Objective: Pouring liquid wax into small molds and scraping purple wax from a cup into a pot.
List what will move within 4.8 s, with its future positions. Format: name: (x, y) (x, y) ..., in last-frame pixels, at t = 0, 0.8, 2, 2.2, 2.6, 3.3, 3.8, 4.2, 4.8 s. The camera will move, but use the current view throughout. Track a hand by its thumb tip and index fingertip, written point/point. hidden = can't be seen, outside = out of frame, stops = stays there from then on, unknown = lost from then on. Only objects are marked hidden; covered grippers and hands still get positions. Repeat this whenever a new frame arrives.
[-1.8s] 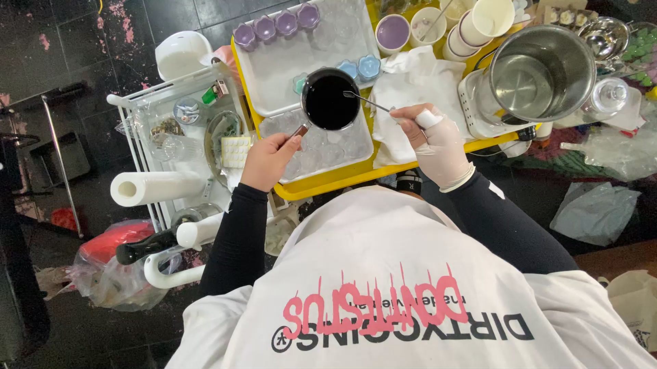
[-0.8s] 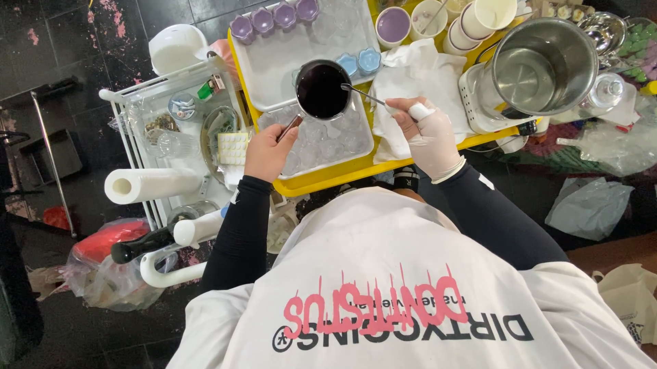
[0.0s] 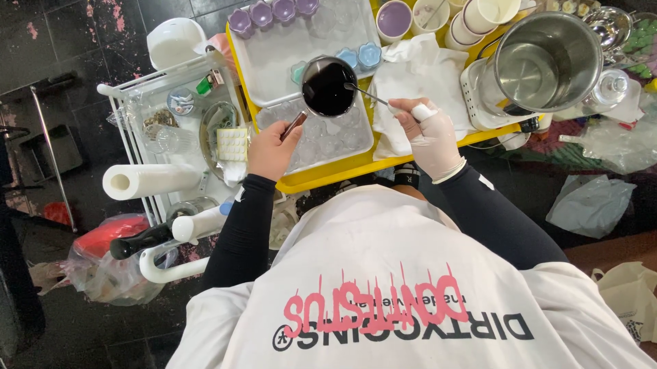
small steel pouring pot with wooden handle: (328, 86) (328, 85) (330, 87) (335, 92) (342, 104) stops
left hand: (299, 129)/(295, 131) (299, 129)/(295, 130) (298, 127)/(298, 133) (301, 132)/(300, 135) (306, 144)/(303, 143) (306, 146)/(303, 143) (305, 146)/(302, 143) (304, 146)/(302, 142) (302, 141)/(302, 144)

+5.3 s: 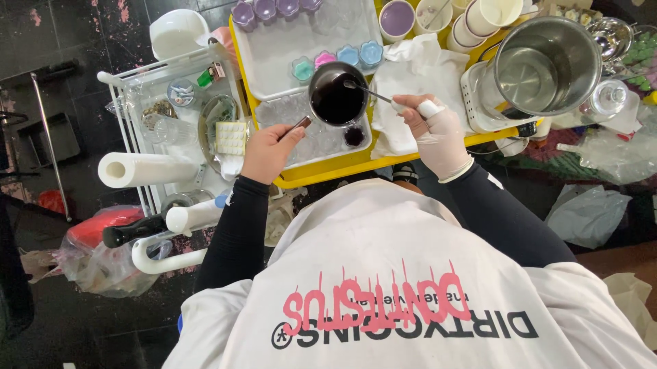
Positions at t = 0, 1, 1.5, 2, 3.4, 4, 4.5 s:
small steel pouring pot with wooden handle: (338, 93) (302, 70) (299, 66) (301, 68) (302, 68) (283, 75) (275, 76)
thin metal stirring spoon: (380, 97) (348, 76) (346, 73) (348, 73) (346, 73) (330, 80) (324, 83)
left hand: (300, 131)/(301, 135) (278, 115)/(278, 118) (279, 114)/(276, 115) (279, 116)/(276, 115) (278, 115)/(278, 115) (260, 125)/(259, 127) (256, 127)/(253, 124)
right hand: (403, 110)/(397, 101) (366, 82)/(360, 76) (366, 81)/(359, 74) (366, 81)/(359, 74) (370, 80)/(361, 73) (353, 84)/(344, 77) (345, 89)/(336, 80)

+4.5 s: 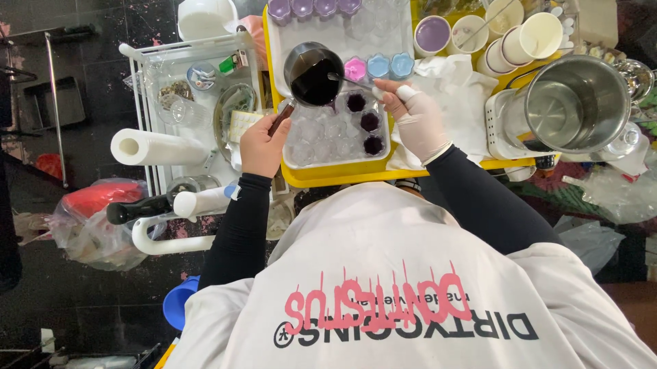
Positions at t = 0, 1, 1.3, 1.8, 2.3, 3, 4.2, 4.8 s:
small steel pouring pot with wooden handle: (314, 74) (315, 73) (315, 73) (316, 74) (322, 89) stops
thin metal stirring spoon: (363, 87) (365, 88) (365, 88) (364, 88) (366, 98) (369, 105) stops
left hand: (288, 121)/(284, 118) (290, 122)/(284, 119) (290, 121)/(284, 118) (289, 122)/(285, 121) (291, 135)/(288, 132) stops
right hand: (384, 97)/(376, 86) (385, 97)/(377, 87) (385, 97)/(378, 86) (385, 98)/(377, 86) (389, 108)/(381, 98) (391, 114)/(383, 104) stops

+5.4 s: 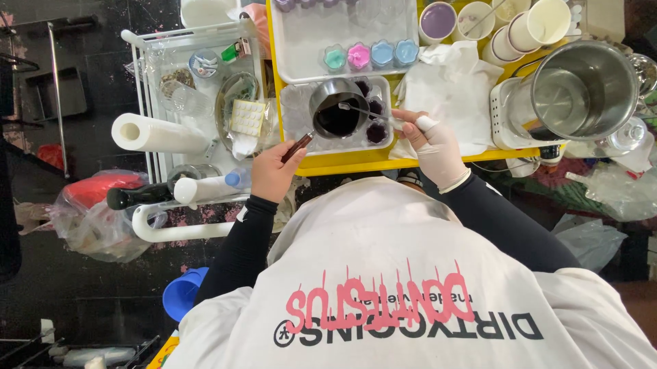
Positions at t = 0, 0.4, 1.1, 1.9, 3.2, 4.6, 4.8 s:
small steel pouring pot with wooden handle: (339, 108) (335, 106) (337, 105) (339, 103) (320, 82) (304, 86) (302, 98)
thin metal stirring spoon: (377, 116) (380, 116) (381, 115) (381, 115) (362, 96) (351, 101) (344, 110)
left hand: (303, 151)/(299, 144) (302, 150)/(297, 142) (305, 149)/(298, 142) (305, 148)/(298, 139) (294, 131)/(288, 127) (278, 138)/(273, 130) (275, 148)/(269, 142)
right hand: (403, 126)/(392, 117) (403, 127)/(394, 118) (406, 126)/(396, 117) (405, 127)/(396, 116) (382, 109)/(374, 97) (376, 113)/(367, 101) (368, 120)/(358, 111)

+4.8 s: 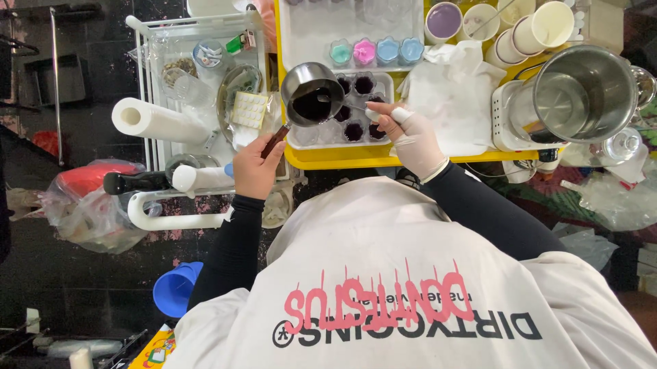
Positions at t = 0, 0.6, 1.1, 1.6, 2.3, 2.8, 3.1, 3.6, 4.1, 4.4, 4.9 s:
small steel pouring pot with wooden handle: (312, 94) (311, 105) (309, 105) (309, 104) (296, 95) (293, 91) (296, 93) (301, 99) stops
thin metal stirring spoon: (355, 108) (353, 118) (352, 117) (351, 114) (344, 106) (340, 103) (341, 105) (343, 106) (345, 110) (345, 111) (339, 125)
left hand: (283, 143)/(277, 137) (282, 153)/(277, 143) (280, 154)/(274, 145) (280, 154)/(272, 146) (272, 145)/(267, 138) (271, 140)/(264, 133) (273, 142)/(265, 135) stops
right hand: (379, 119)/(369, 109) (373, 129)/(366, 119) (373, 128)/(364, 118) (373, 128)/(364, 116) (366, 120)/(358, 109) (360, 115)/(351, 105) (360, 117)/(353, 107) (362, 119)/(353, 107) (361, 126)/(352, 111) (362, 127)/(352, 114) (361, 137)/(350, 132)

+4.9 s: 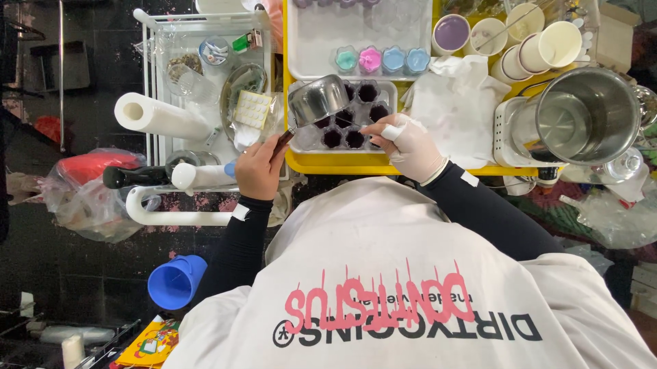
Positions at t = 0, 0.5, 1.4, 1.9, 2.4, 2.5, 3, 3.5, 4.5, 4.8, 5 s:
small steel pouring pot with wooden handle: (318, 99) (317, 98) (315, 95) (301, 89) (297, 91) (296, 91) (318, 95) (476, 56) (575, 81) (565, 91) (564, 94)
thin metal stirring spoon: (354, 125) (352, 124) (352, 121) (351, 118) (354, 119) (354, 119) (386, 101) (561, 78) (618, 94) (605, 105) (611, 114)
left hand: (285, 146)/(279, 135) (285, 147)/(278, 135) (286, 145)/(277, 136) (278, 141)/(273, 134) (275, 142)/(269, 134) (275, 142)/(268, 134) (274, 135)/(283, 148) (393, 94)/(391, 115) (512, 91)/(498, 111) (506, 94)/(493, 113) (506, 96)/(493, 113)
right hand: (375, 138)/(365, 133) (370, 137)/(361, 132) (371, 131)/(363, 126) (388, 114)/(373, 117) (394, 113)/(378, 118) (395, 113)/(379, 118) (452, 101)/(425, 104) outside/(630, 117) outside/(655, 108) outside/(636, 114) (642, 112)/(626, 117)

